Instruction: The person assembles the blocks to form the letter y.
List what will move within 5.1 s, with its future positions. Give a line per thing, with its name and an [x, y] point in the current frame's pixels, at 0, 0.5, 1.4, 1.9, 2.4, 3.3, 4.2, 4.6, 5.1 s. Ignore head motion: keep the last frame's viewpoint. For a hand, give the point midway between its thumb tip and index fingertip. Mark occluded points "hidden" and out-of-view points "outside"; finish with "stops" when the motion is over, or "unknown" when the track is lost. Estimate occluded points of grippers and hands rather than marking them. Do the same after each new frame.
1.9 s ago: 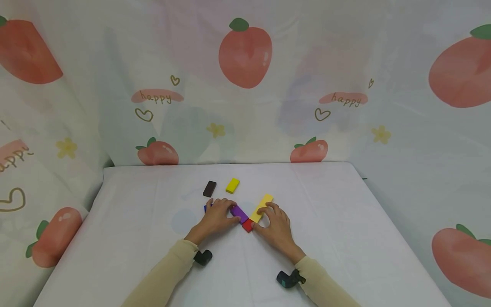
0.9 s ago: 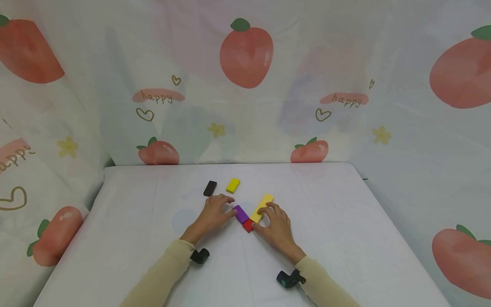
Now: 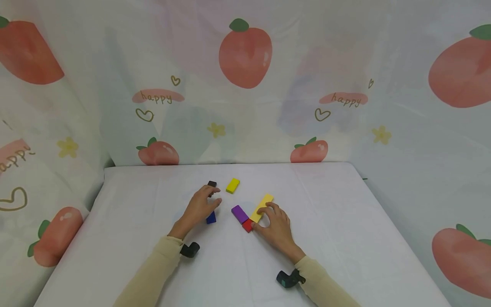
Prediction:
left hand: [230, 195] [223, 189] [235, 182] [240, 181] [243, 179] [241, 185] [239, 185] stops

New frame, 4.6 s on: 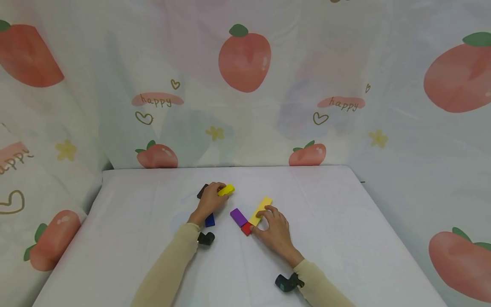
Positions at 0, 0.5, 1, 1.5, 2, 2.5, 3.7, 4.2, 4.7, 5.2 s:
bright yellow block: [226, 190] [226, 192] [226, 194] [225, 198] [224, 199] [224, 203] stops
left hand: [236, 190] [236, 191] [236, 195] [236, 197] stops

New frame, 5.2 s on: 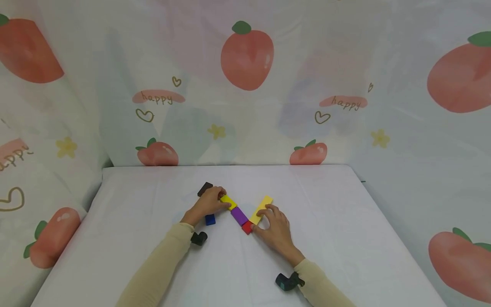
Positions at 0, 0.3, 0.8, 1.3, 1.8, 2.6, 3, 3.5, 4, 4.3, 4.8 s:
left hand: [237, 199] [237, 199] [238, 200] [238, 200] [238, 199] [232, 195] [226, 193] [215, 190] stops

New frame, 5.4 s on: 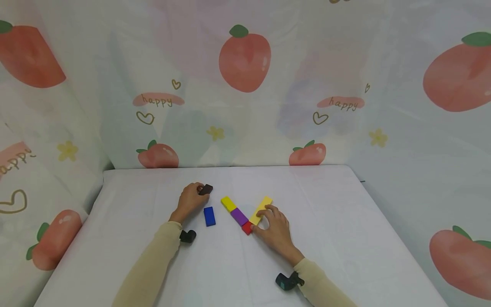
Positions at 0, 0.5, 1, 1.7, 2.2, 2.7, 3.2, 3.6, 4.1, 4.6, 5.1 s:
dark brown block: [205, 190] [205, 190] [206, 191] [210, 196] [211, 202] [216, 209] [221, 216] [226, 222] [231, 230] [234, 234] [236, 235]
left hand: [215, 191] [216, 190] [217, 191] [220, 195] [221, 201] [227, 209] [232, 215] [236, 222] [242, 230] [245, 234] [246, 236]

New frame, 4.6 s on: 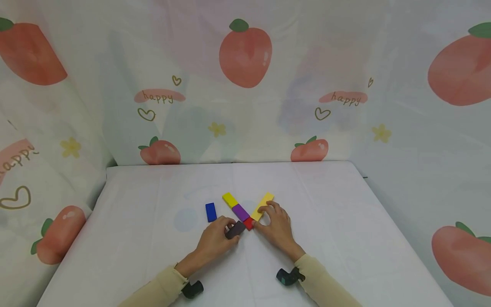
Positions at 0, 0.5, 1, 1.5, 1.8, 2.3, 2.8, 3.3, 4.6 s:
left hand: [246, 230] [248, 232] [248, 234] [249, 233] [250, 232] [246, 224] [234, 214] [227, 209] [220, 208]

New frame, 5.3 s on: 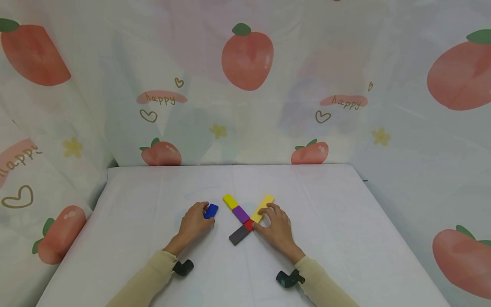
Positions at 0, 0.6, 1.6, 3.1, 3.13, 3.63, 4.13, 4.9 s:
blue block: [211, 211] [210, 210] [213, 215] [217, 231] [217, 232] [218, 237] [220, 242] [222, 247]
left hand: [221, 211] [221, 211] [224, 213] [229, 231] [229, 232] [229, 237] [231, 241] [233, 246]

